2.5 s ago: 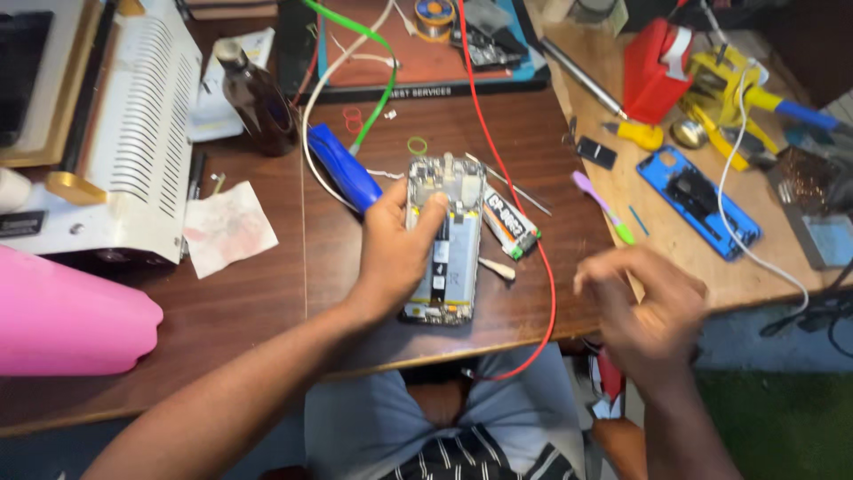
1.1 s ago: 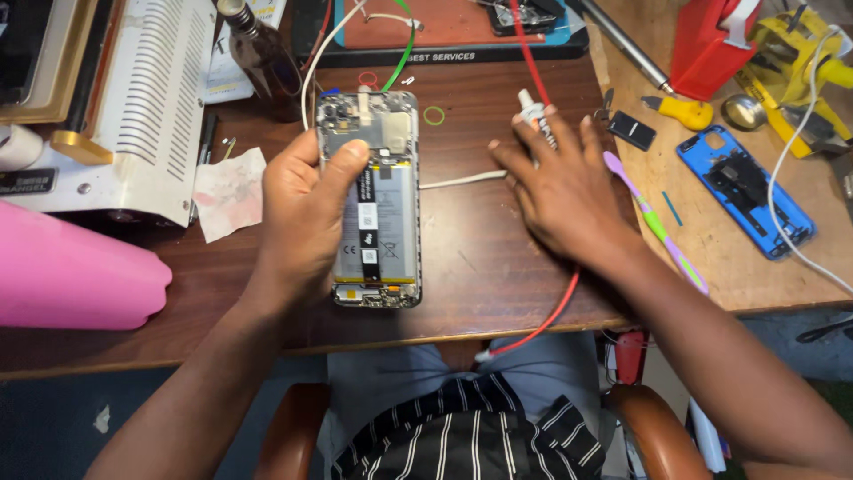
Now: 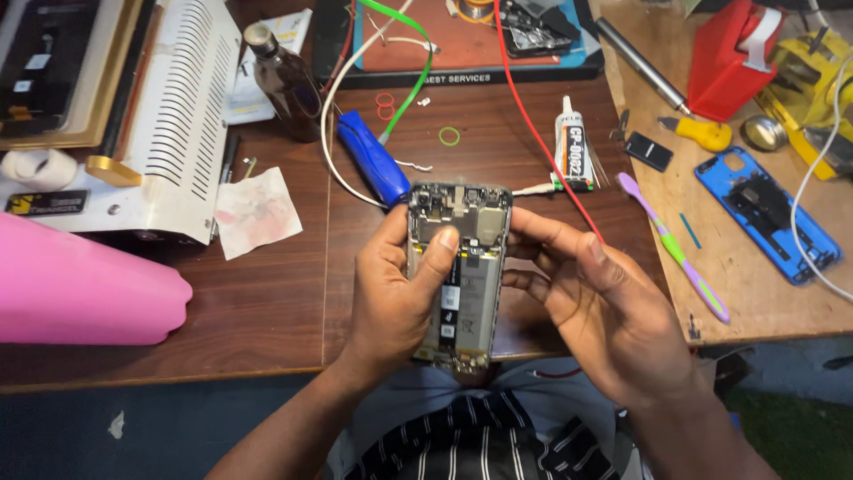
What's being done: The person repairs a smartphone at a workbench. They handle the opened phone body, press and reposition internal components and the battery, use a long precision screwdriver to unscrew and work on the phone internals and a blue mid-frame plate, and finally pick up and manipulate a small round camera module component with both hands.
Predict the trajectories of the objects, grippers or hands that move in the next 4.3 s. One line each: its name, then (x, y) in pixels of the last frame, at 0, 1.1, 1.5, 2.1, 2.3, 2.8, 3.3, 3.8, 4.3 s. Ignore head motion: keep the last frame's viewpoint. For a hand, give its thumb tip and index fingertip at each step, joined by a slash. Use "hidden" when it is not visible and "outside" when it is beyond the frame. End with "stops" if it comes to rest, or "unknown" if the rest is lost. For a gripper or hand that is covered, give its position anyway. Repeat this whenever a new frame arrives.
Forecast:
opened smartphone body: (456, 276) (442, 213) (498, 308) (513, 314) (515, 312) (519, 287) (521, 271) (499, 232) (446, 207)
left hand: (452, 232)/(463, 214) (405, 192)/(414, 171) (388, 233)/(456, 255) (545, 308)/(536, 288) (543, 302)/(533, 280) (541, 270)/(536, 247) (543, 251)/(536, 232) (517, 204)/(511, 188) (431, 175)/(445, 165)
right hand: (594, 240)/(505, 219) (523, 295)/(511, 274) (593, 261)/(571, 263) (612, 255)/(564, 270) (655, 243)/(573, 264) (681, 284)/(561, 269) (655, 309)/(557, 296) (606, 328)/(519, 328) (570, 318)/(549, 328)

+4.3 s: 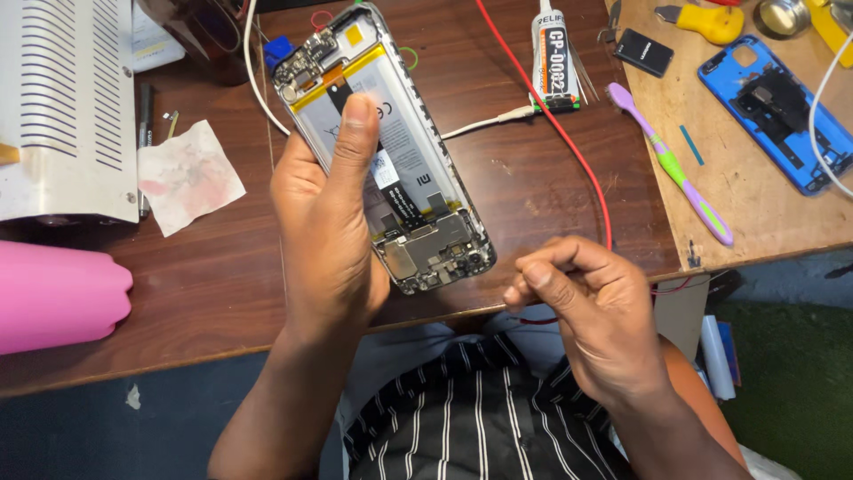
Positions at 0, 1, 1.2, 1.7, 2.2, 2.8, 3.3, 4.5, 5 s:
opened smartphone body: (382, 149) (479, 223) (491, 222) (527, 207) (574, 223) (513, 216) (477, 220) (490, 243) (495, 241)
white foam packet with yellow print: (153, 43) (153, 43) (153, 43) outside (227, 268) (438, 246) (435, 233) (483, 238) (493, 237)
black mid-frame plate with camera lens: (773, 103) (773, 103) (773, 103) (773, 103) (773, 103) (773, 103) (773, 103) (787, 94) (776, 120)
left hand: (354, 109)/(375, 94) (406, 235)/(438, 235) (428, 251)/(454, 244) (213, 106)/(192, 97) (170, 300)/(115, 304) (392, 276)/(352, 235) (422, 312)/(362, 215) (516, 381)/(481, 284) (461, 331)/(562, 206)
right hand: (550, 264)/(529, 276) (553, 181)/(572, 128) (541, 179)/(549, 127) (566, 171)/(574, 120) (615, 187)/(643, 118) (535, 200)/(587, 140) (500, 202)/(547, 147) (749, 150)/outside (764, 182)/outside

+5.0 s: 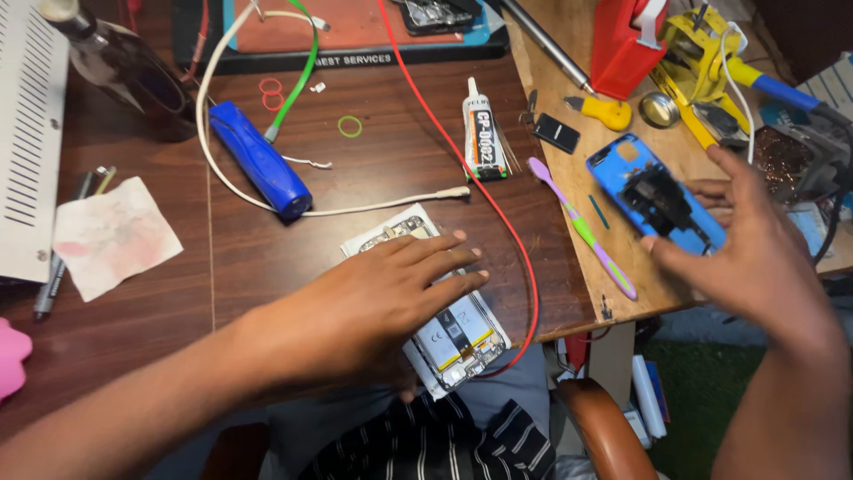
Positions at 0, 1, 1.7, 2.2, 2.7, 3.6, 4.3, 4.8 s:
opened smartphone body: (429, 304) (375, 321) (352, 316) stops
white foam packet with yellow print: (426, 301) (368, 325) (346, 319) stops
blue phone back cover: (656, 203) (441, 227) (451, 232) stops
black mid-frame plate with camera lens: (653, 199) (445, 224) stops
small black speaker module: (670, 201) (453, 223) (468, 208) (453, 283) (452, 289) (425, 313) stops
left hand: (399, 391)/(486, 273) (400, 389)/(374, 260) (386, 312)/(350, 231) (432, 291)/(438, 240) (389, 330)/(372, 302) (401, 359)/(387, 294) (403, 361)/(414, 329) (403, 359)/(418, 322)
right hand: (650, 248)/(720, 150) (461, 261)/(463, 212) (484, 218)/(480, 211) (484, 279)/(468, 272) (465, 278)/(463, 237) (441, 307)/(433, 276) (435, 308)/(439, 282) (438, 312)/(435, 289)

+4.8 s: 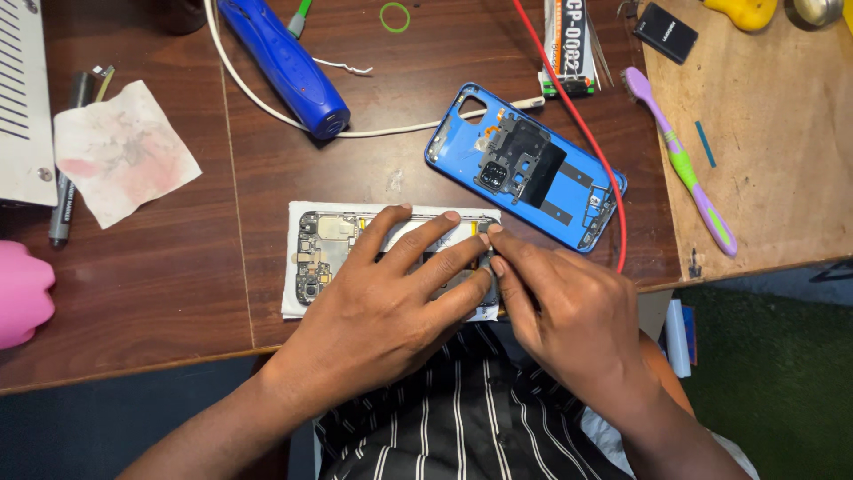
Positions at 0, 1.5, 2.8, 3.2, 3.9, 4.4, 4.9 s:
black mid-frame plate with camera lens: (520, 161) (520, 161) (520, 161) (520, 161) (520, 161) (520, 161) (544, 175)
long silver precision screwdriver: outside outside outside outside outside outside (832, 175)
left hand: (458, 313)/(478, 274) (472, 308)/(473, 233) (471, 306)/(477, 243) (469, 314)/(476, 251) (480, 311)/(480, 244) (505, 280)/(496, 202) (570, 284)/(554, 197)
right hand: (500, 262)/(499, 235) (520, 269)/(511, 245) (517, 264)/(500, 231) (614, 187)/(608, 164) outside (770, 117)/(822, 72) (661, 203)/(701, 172)

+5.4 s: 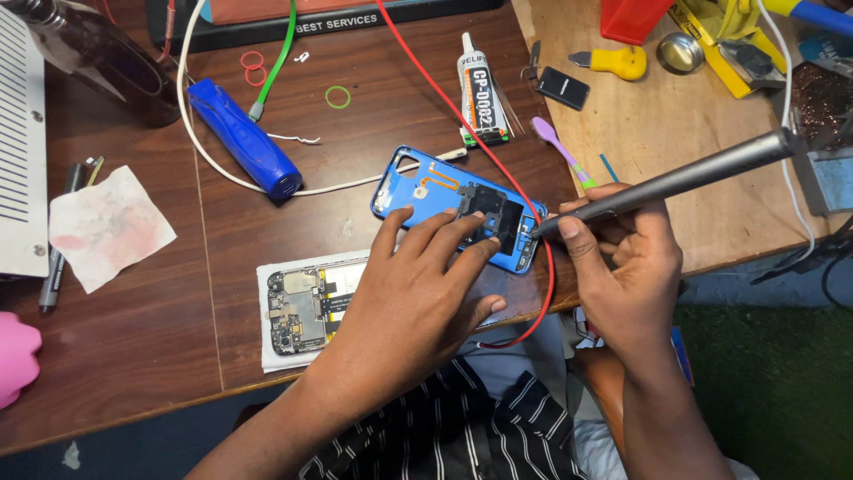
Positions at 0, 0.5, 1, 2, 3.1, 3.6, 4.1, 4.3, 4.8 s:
long silver precision screwdriver: (664, 185) (675, 201) (644, 206) (597, 249) (535, 240) (523, 234) (524, 232) (524, 234) (624, 195)
left hand: (497, 305)/(490, 240) (484, 272)/(482, 247) (488, 273)/(475, 267) (451, 313)/(424, 255) (432, 348)/(421, 288) stops
right hand: (568, 223)/(595, 196) (593, 230)/(615, 205) (576, 234)/(597, 207) (527, 264)/(565, 234) (469, 272)/(478, 242) (465, 268)/(470, 242) (465, 269)/(470, 241) (465, 268)/(471, 243) (571, 214)/(599, 188)

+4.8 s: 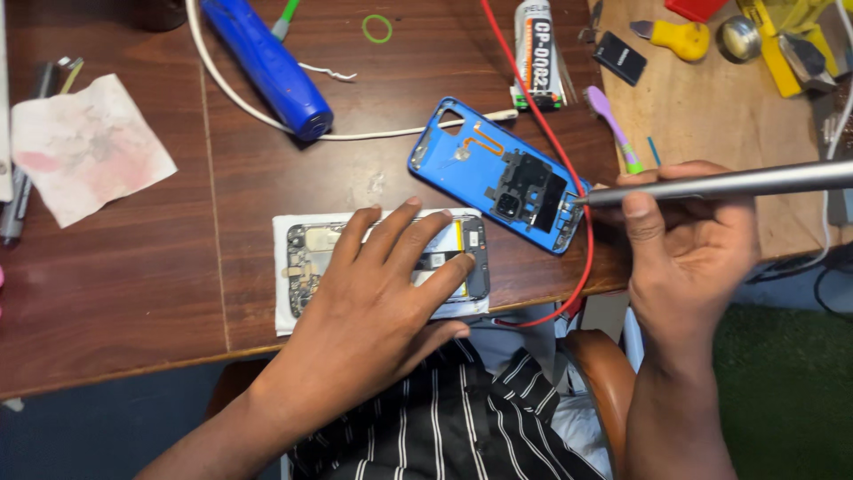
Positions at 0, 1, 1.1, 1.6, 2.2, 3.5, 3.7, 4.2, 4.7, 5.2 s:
long silver precision screwdriver: (726, 184) (714, 217) (709, 221) (699, 227) (691, 245) (641, 270) (639, 265) (605, 244) (610, 248) (623, 226)
left hand: (464, 326)/(462, 259) (508, 268)/(506, 240) (523, 267)/(519, 237) (524, 273)/(512, 264) (513, 272)/(506, 264) (468, 325)/(453, 251) stops
right hand: (631, 198)/(668, 174) (664, 229)/(678, 211) (659, 237)/(668, 215) (640, 243)/(651, 222) (629, 256)/(655, 233) (517, 277)/(548, 253) (515, 275)/(546, 246) (485, 273)/(498, 256) (485, 271)/(502, 251) (500, 259)/(514, 232)

